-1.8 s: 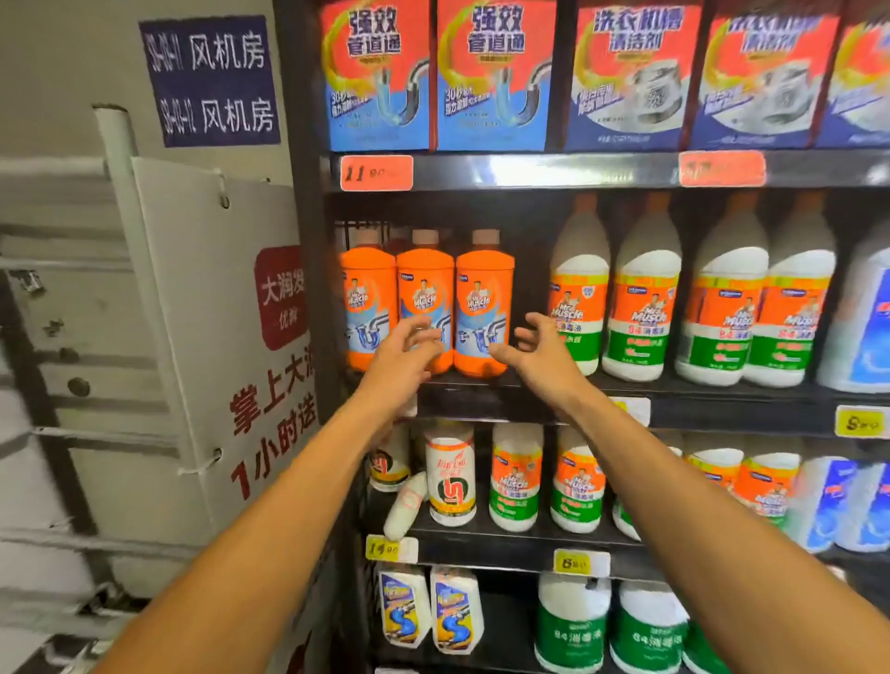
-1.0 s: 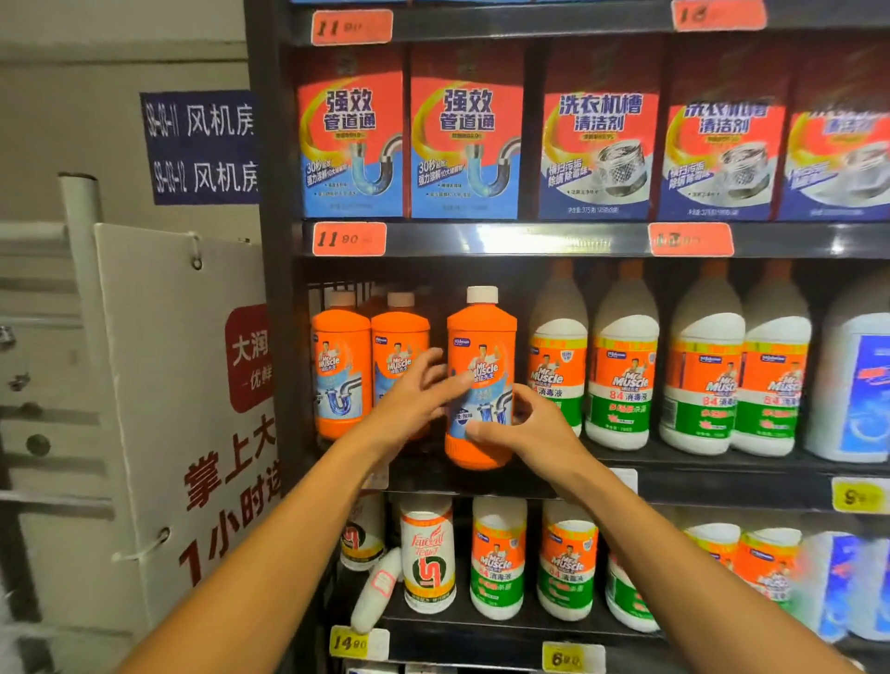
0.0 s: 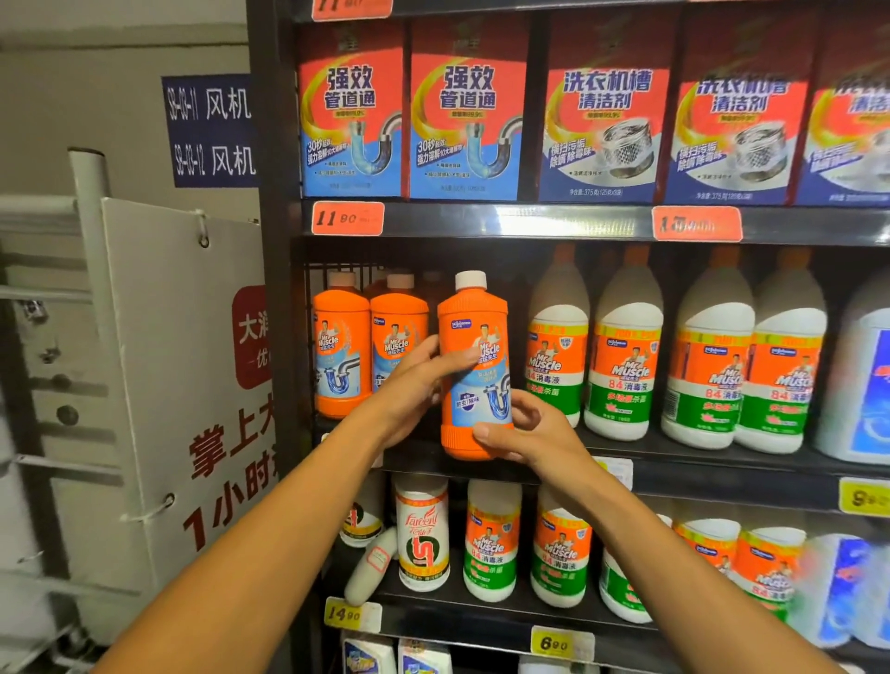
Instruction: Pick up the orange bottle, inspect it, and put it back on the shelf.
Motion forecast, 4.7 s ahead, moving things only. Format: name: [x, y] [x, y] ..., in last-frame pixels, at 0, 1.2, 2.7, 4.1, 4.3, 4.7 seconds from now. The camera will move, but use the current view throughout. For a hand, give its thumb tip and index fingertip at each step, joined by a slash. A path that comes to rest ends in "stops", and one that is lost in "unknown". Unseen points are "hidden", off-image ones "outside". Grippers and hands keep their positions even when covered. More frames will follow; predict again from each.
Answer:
orange drain cleaner bottle: [474, 370] [489, 410] [532, 439] [479, 414] [481, 405] [481, 400]
left hand: [478, 355]/[477, 347] [495, 377]/[480, 348] [521, 505]/[528, 384] [482, 339]/[481, 360] [486, 349]/[481, 355] [493, 360]/[480, 339]
right hand: [471, 438]/[480, 402] [502, 467]/[471, 435] [499, 507]/[505, 436] [487, 434]/[464, 431] [480, 453]/[464, 422] [475, 458]/[476, 409]

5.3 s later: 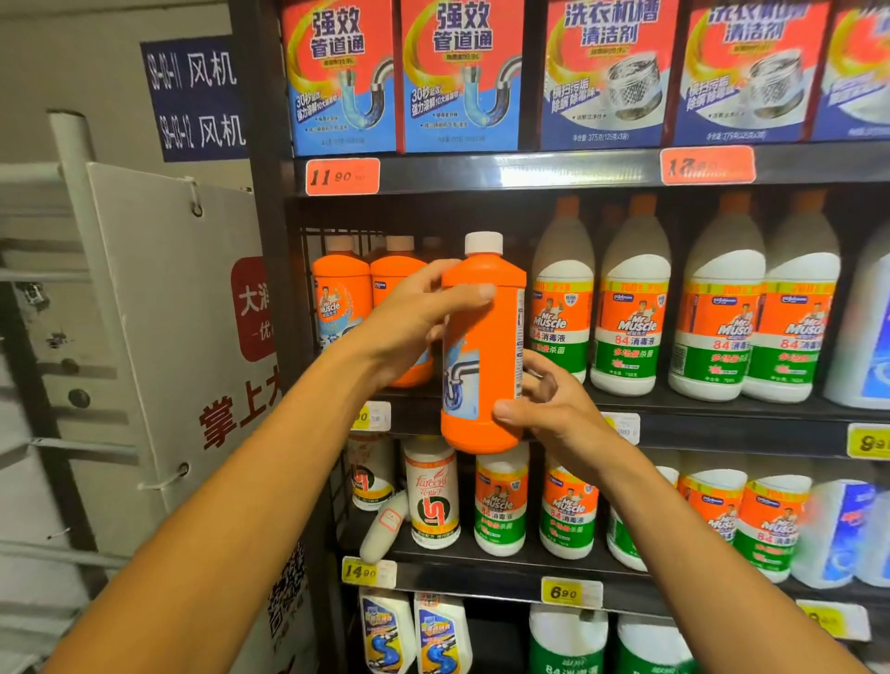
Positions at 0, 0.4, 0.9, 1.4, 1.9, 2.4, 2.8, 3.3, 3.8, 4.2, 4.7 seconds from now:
orange drain cleaner bottle: [483, 347] [466, 336] [467, 316] [462, 312] [458, 312] [468, 312] stops
orange drain cleaner bottle: [399, 306] [399, 306] [399, 306] [399, 306] [399, 306] [397, 311] [396, 313] [379, 347] [414, 371] [430, 372] [419, 370]
left hand: [492, 295]/[483, 277] [498, 284]/[451, 264] [470, 290]/[451, 252] [460, 291]/[440, 249] [420, 303]/[416, 261] [425, 282]/[389, 260] [427, 301]/[392, 249] [406, 292]/[368, 259] [407, 321]/[408, 307] [430, 346]/[428, 314] [436, 326]/[417, 312]
right hand: [492, 417]/[485, 360] [458, 394]/[473, 347] [463, 366]/[473, 330] [459, 358]/[468, 325] [461, 359]/[470, 320] [470, 336]/[476, 312] [461, 355]/[464, 338] [397, 421]/[409, 362] [416, 457]/[423, 393] [429, 464]/[434, 390] [420, 446]/[421, 388]

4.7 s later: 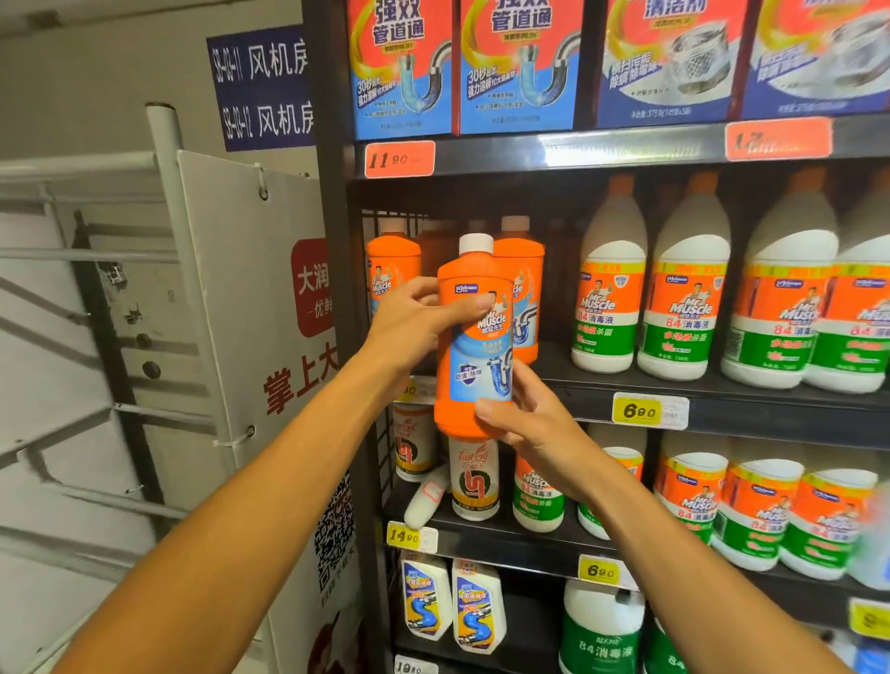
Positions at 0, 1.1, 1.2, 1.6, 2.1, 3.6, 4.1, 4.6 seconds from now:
orange drain cleaner bottle: [474, 341] [483, 326] [483, 329] [485, 318] [503, 308] [507, 328] [536, 312] [497, 307]
left hand: [488, 301]/[468, 289] [491, 278]/[476, 272] [502, 288]/[476, 273] [470, 284]/[481, 271] [473, 275]/[486, 259] [514, 327]/[493, 252] [526, 355]/[526, 239] [498, 308]/[485, 226]
right hand: [470, 415]/[470, 362] [459, 392]/[501, 342] [454, 397]/[504, 340] [473, 418]/[490, 359] [472, 402]/[519, 345] [487, 403]/[495, 338] [503, 373]/[515, 310] [471, 378]/[492, 315]

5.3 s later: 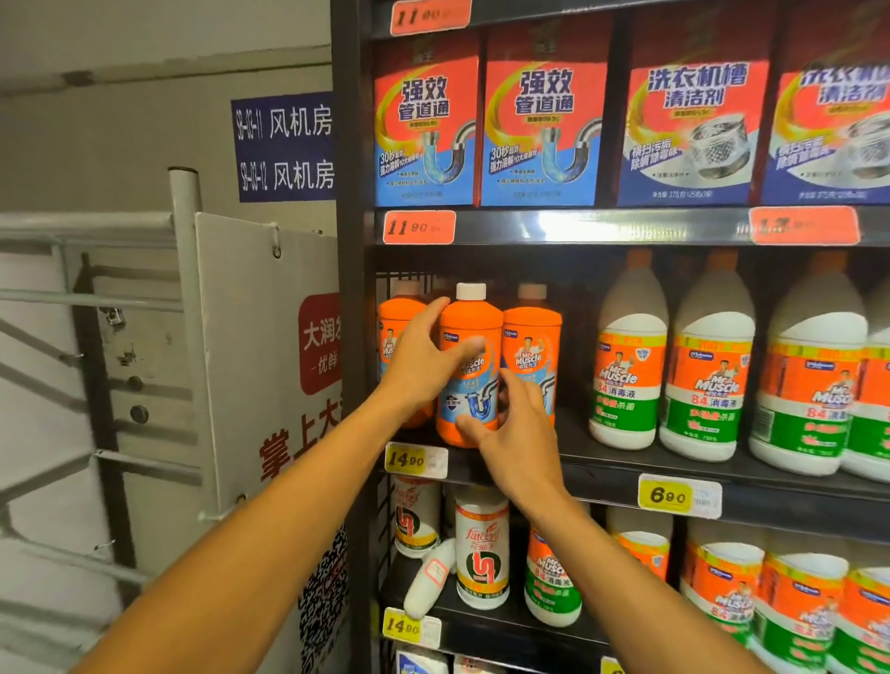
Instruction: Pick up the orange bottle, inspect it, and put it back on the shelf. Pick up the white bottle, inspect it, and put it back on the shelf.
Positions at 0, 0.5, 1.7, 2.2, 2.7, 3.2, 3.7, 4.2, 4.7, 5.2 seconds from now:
white disinfectant bottle with orange cap: [629, 353] [629, 353] [629, 353] [625, 355] [624, 369] [655, 417] [689, 469] [714, 466] [749, 458] [688, 452]
left hand: [480, 340]/[446, 298] [479, 350]/[451, 294] [635, 318]/[574, 305] [653, 320]/[588, 313] [645, 310]/[598, 323] [658, 363]/[629, 335] [670, 417]/[652, 373] [742, 439]/[684, 365] [765, 529]/[775, 395] [693, 511]/[703, 389]
right hand: [460, 418]/[494, 374] [456, 401]/[494, 368] [699, 422]/[715, 385] [679, 441]/[686, 401] [620, 440]/[641, 394] [654, 515]/[650, 451] [695, 607]/[688, 494] [684, 613]/[701, 494] [672, 542]/[661, 443] [627, 511]/[627, 423]

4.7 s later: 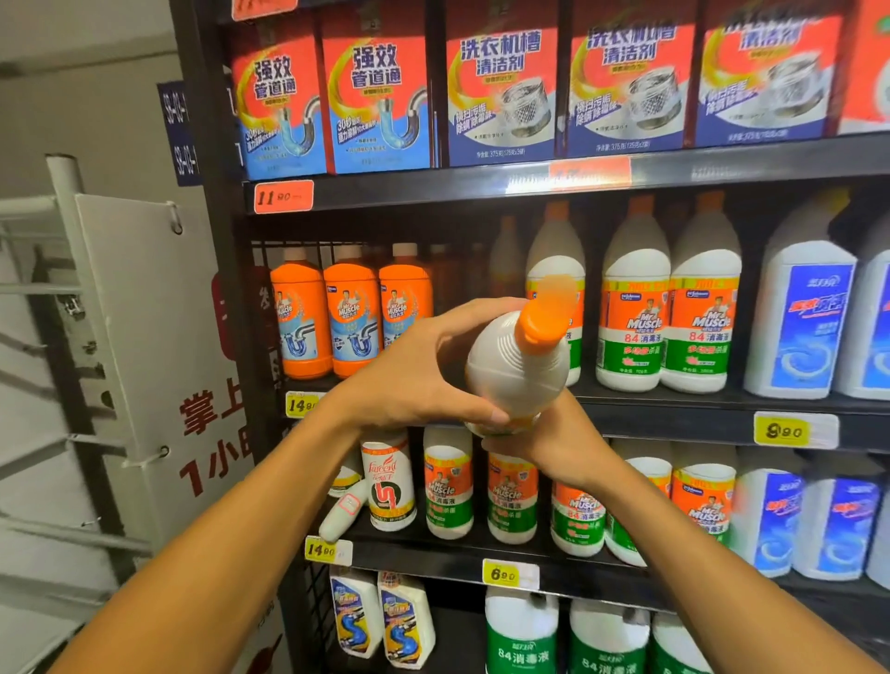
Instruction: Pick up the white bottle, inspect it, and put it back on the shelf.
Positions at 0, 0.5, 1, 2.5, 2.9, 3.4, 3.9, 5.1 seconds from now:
white disinfectant bottle with orange cap: [517, 364] [478, 365] [427, 355] [417, 335] [408, 324] [413, 315] [404, 324] [397, 361]
left hand: [501, 411]/[520, 309] [455, 404]/[476, 311] [424, 310]/[435, 290] [433, 281]/[433, 277] [394, 272]/[425, 269] [404, 265]/[425, 267] [394, 279]/[412, 274] [396, 285]/[416, 302]
right hand: [480, 441]/[486, 366] [451, 422]/[463, 352] [417, 458]/[417, 388] [391, 388]/[416, 357] [405, 412]/[411, 375] [380, 417]/[421, 364] [389, 423]/[421, 370] [385, 411]/[387, 399]

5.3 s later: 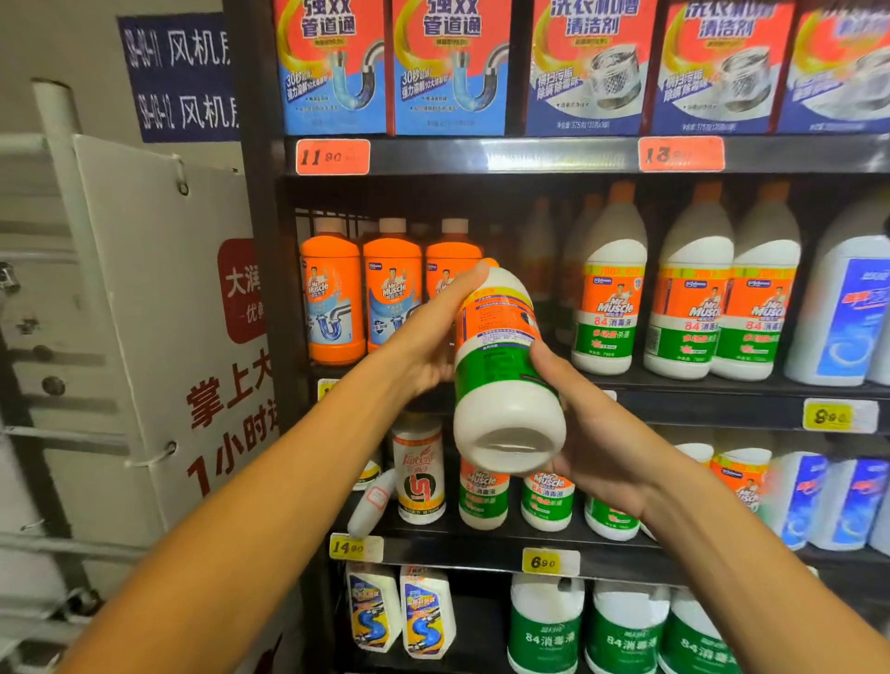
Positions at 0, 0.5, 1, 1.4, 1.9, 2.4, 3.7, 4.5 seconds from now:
white disinfectant bottle with orange cap: [501, 364] [509, 342] [535, 291] [552, 284] [545, 310] [546, 286] [535, 284] [539, 283]
left hand: [494, 271]/[507, 303] [493, 263]/[512, 283] [562, 252]/[536, 227] [573, 256]/[552, 226] [568, 249]/[546, 261] [552, 240]/[518, 241] [535, 278]/[530, 276] [549, 318]/[531, 296]
right hand: [521, 357]/[472, 370] [511, 398]/[497, 374] [503, 355]/[545, 312] [510, 345]/[561, 306] [513, 352]/[553, 335] [520, 332]/[560, 310] [605, 336]/[636, 308] [575, 356]/[606, 324]

